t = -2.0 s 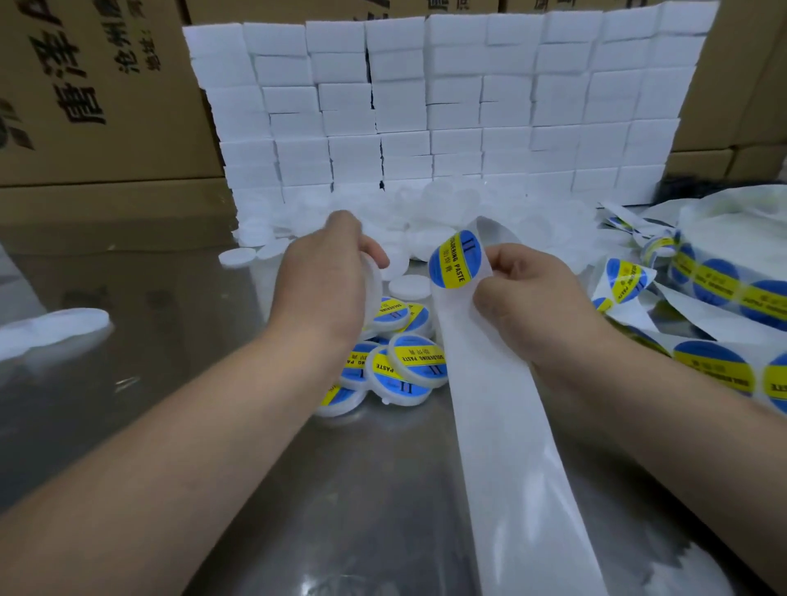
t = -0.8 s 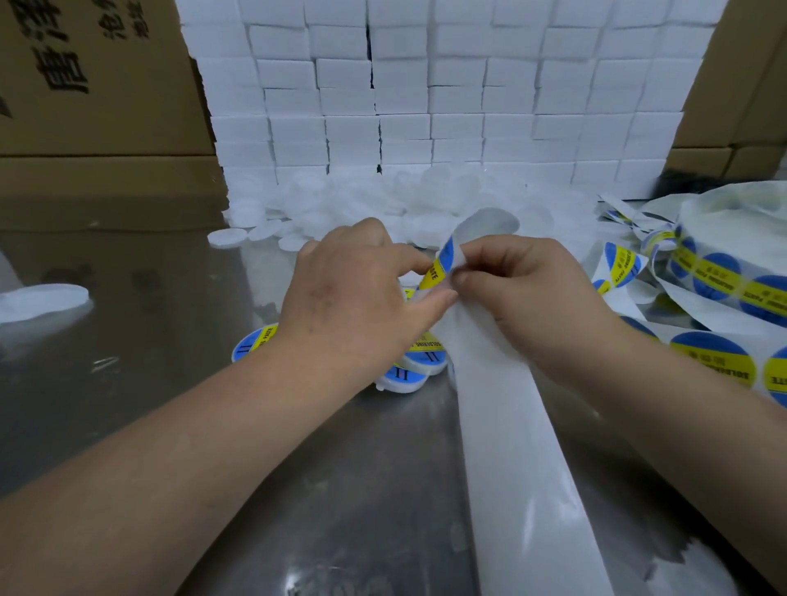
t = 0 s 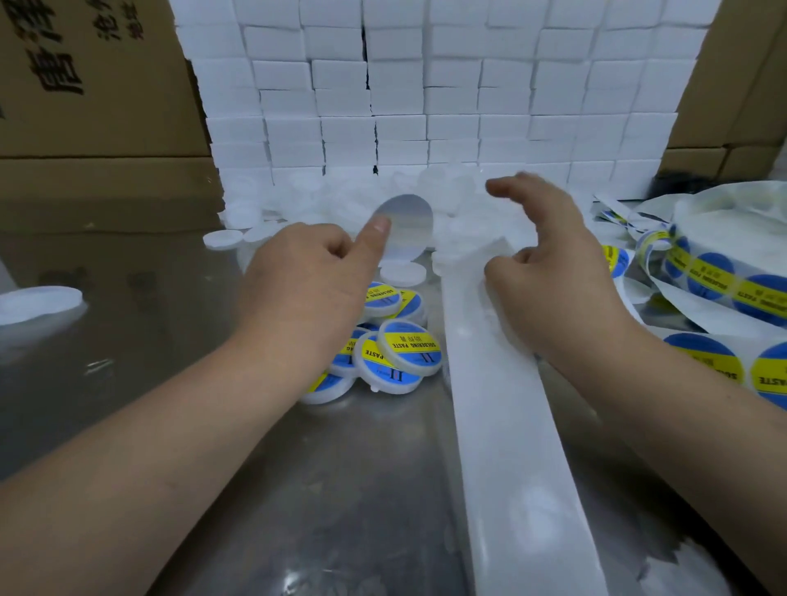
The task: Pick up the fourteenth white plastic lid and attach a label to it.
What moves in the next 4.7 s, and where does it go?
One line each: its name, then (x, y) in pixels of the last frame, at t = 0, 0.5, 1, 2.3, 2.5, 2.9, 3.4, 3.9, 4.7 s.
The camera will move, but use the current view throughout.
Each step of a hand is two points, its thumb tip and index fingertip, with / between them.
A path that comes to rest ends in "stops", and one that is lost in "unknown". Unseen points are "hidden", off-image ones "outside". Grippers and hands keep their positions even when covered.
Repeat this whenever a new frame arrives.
white plastic lid: hidden hidden (363, 265) (391, 257) (392, 259) (393, 261) (394, 262) (398, 255) (417, 291)
round blue and yellow label: (402, 226) (446, 245) (463, 236) (401, 262) (400, 263) (399, 266) (398, 268) (401, 260) (418, 290)
white label backing strip: (504, 412) (504, 415) (502, 406) (510, 422) (511, 423) (508, 423) (504, 424) (492, 426) (495, 432)
left hand: (377, 204)/(345, 283) (426, 254)/(374, 288) (391, 265)/(365, 249) (420, 247)/(419, 208) (424, 249)/(422, 212) (422, 253)/(426, 216) (425, 250)/(432, 215) (426, 245)/(438, 207) (417, 233)/(436, 253)
right hand: (496, 258)/(469, 184) (473, 204)/(451, 266) (486, 227)/(473, 249) (426, 267)/(413, 271) (423, 267)/(414, 282) (421, 269)/(413, 282) (419, 267)/(414, 282) (423, 265)/(418, 291) (424, 258)/(453, 311)

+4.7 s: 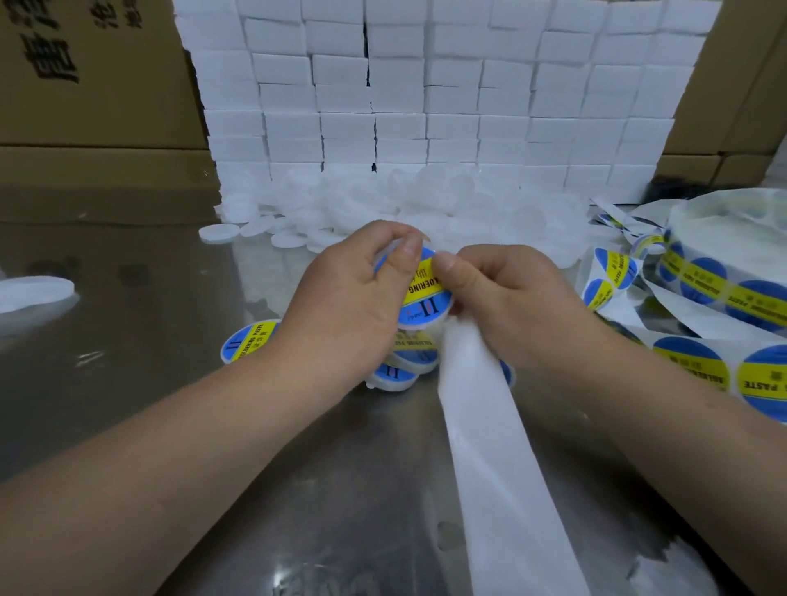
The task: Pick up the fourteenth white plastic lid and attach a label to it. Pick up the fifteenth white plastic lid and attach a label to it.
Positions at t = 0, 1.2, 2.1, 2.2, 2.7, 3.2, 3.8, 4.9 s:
white plastic lid: (414, 289) (441, 349) stops
round blue and yellow label: (416, 288) (441, 346) stops
round blue and yellow label: hidden (468, 304) (521, 211) (519, 215) (505, 255) (497, 255) (488, 237) (430, 258)
round blue and yellow label: hidden hidden hidden hidden (506, 199) (499, 220) hidden hidden
white label backing strip: (489, 430) (420, 393) (505, 390) (511, 391) (498, 387) (489, 382) (496, 398) (478, 420)
left hand: (416, 231)/(435, 250) (420, 231)/(433, 195) (480, 289)/(500, 346) (494, 299)/(514, 348) (416, 212)/(431, 250) (423, 279)/(398, 276) (380, 155)/(412, 164) (445, 277)/(428, 264)
right hand: (422, 256)/(451, 309) (476, 220)/(476, 209) (491, 235)/(472, 205) (493, 242)/(490, 210) (497, 268)/(482, 204) (486, 264)/(480, 229) (486, 232)/(478, 249) (429, 279)/(424, 295)

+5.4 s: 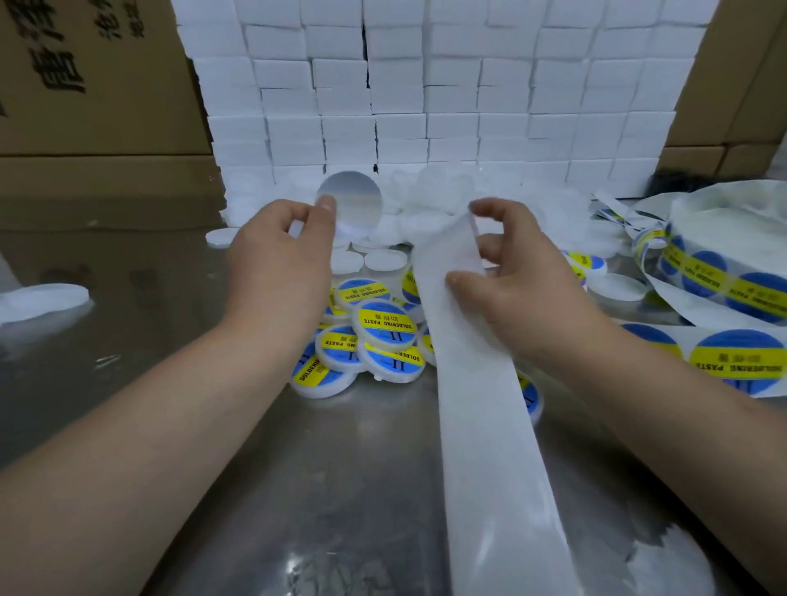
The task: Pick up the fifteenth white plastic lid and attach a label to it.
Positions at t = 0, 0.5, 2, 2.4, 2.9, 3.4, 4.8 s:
white plastic lid: hidden hidden (349, 258) (364, 241) (401, 247) (406, 251) (400, 248)
round blue and yellow label: (349, 204) (407, 231) (418, 253) (413, 261) (406, 258) (408, 257) (405, 251)
round blue and yellow label: (412, 285) (433, 299) (427, 306) (422, 309) stops
white label backing strip: (483, 406) (502, 412) (515, 421) (514, 421) (508, 422) (506, 424) (497, 417)
left hand: (325, 188)/(333, 229) (385, 210)/(370, 233) (341, 225)/(386, 217) (369, 227)/(377, 210) (375, 231)/(391, 186) (394, 229)/(401, 197) (392, 266)/(406, 197)
right hand: (444, 266)/(457, 199) (466, 266)/(440, 282) (435, 254)/(435, 269) (428, 260)/(429, 267) (423, 266)/(417, 263) (427, 261)/(422, 268) (436, 251)/(435, 276)

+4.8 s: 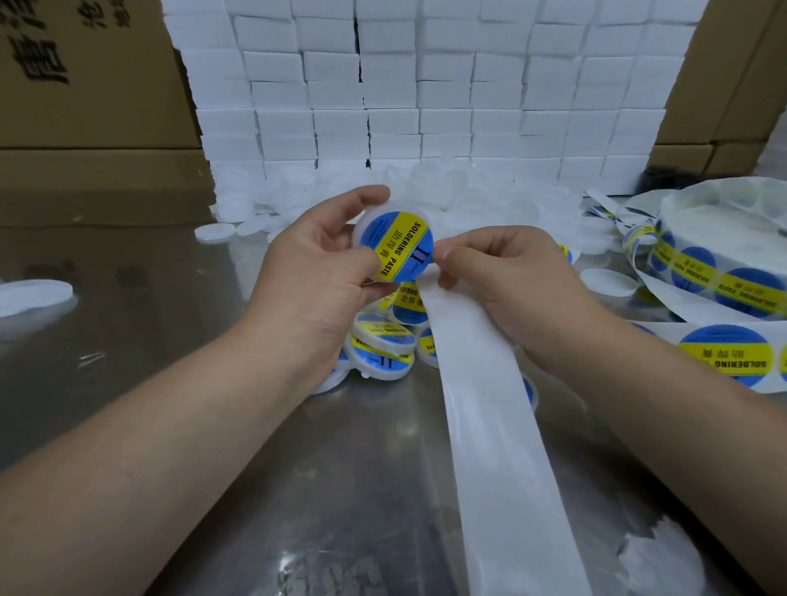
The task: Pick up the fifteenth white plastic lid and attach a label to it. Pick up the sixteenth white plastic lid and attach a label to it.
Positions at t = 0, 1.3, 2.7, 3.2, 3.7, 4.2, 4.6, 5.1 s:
white plastic lid: (392, 242) (398, 253) hidden hidden (385, 295) stops
round blue and yellow label: (397, 246) (400, 251) hidden hidden (384, 292) stops
round blue and yellow label: (411, 302) (421, 301) hidden hidden (457, 205) (421, 259) (421, 233) (363, 257)
white label backing strip: (491, 412) (485, 409) (399, 392) (402, 392) (473, 387) (498, 401) (431, 395) (417, 397)
left hand: (384, 261)/(399, 191) (390, 232)/(392, 194) (390, 234)/(366, 272) (408, 271)/(437, 276) (420, 243)/(427, 274) (390, 219)/(409, 236) (374, 189)/(363, 214) (358, 174)/(351, 252)
right hand: (429, 245)/(428, 270) (469, 198)/(445, 257) (511, 195)/(490, 210) (482, 187)/(453, 265) (472, 231)/(502, 247) (445, 282)/(406, 292) (433, 255)/(456, 291) (416, 261)/(399, 281)

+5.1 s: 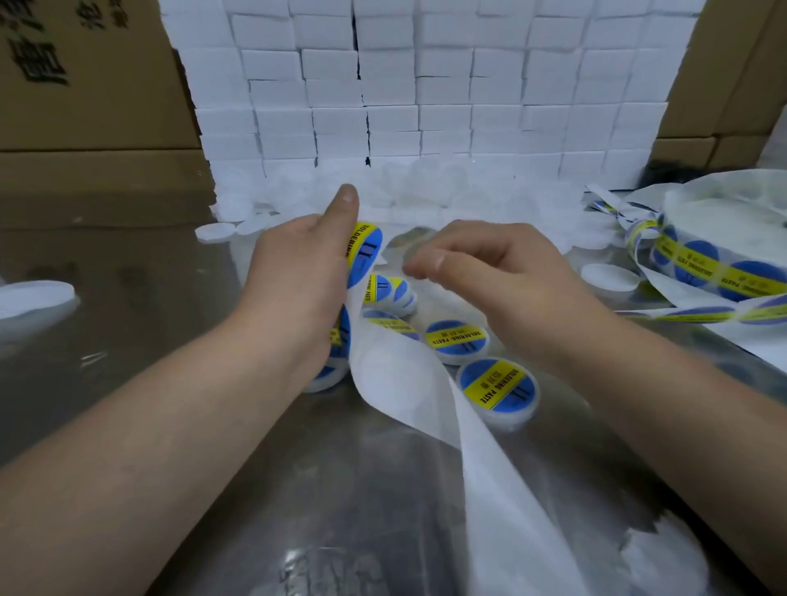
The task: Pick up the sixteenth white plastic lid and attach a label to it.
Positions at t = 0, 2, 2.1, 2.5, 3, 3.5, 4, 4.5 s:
white plastic lid: hidden hidden hidden hidden hidden hidden (385, 139) (428, 240)
round blue and yellow label: (362, 254) (548, 209) (528, 220) (502, 231) (481, 217) (484, 215) (480, 213) (463, 227)
white label backing strip: (418, 393) (548, 392) (497, 391) (471, 393) (459, 368) (460, 367) (466, 369) (444, 415)
right hand: (414, 257)/(398, 277) (571, 197)/(570, 208) (545, 200)/(545, 202) (509, 223)/(515, 209) (493, 216)/(484, 220) (501, 211)/(488, 242) (495, 205)/(514, 252) (451, 230)/(440, 229)

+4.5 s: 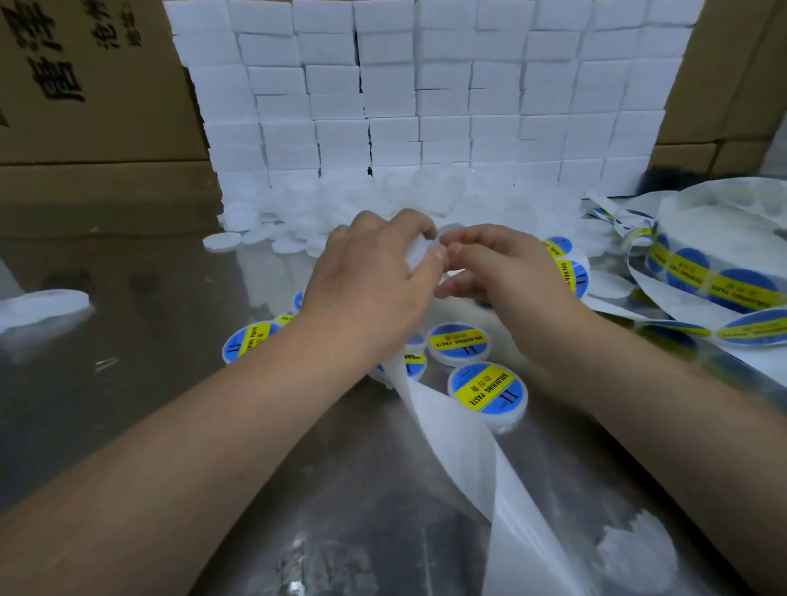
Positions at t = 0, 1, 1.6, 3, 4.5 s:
white plastic lid: (421, 251) (396, 273) (391, 270) (329, 234) (341, 246)
round blue and yellow label: (455, 238) (417, 270) (414, 251) (384, 226) (398, 262)
white label backing strip: (437, 418) (444, 385) (468, 371) (516, 368) (504, 378)
left hand: (439, 240)/(439, 222) (421, 273)/(421, 248) (419, 254)/(418, 232) (363, 200)/(358, 216) (331, 232)/(332, 216)
right hand: (443, 241)/(433, 240) (432, 256)/(428, 264) (410, 294)/(395, 279) (485, 252)/(446, 193) (416, 260)/(416, 281)

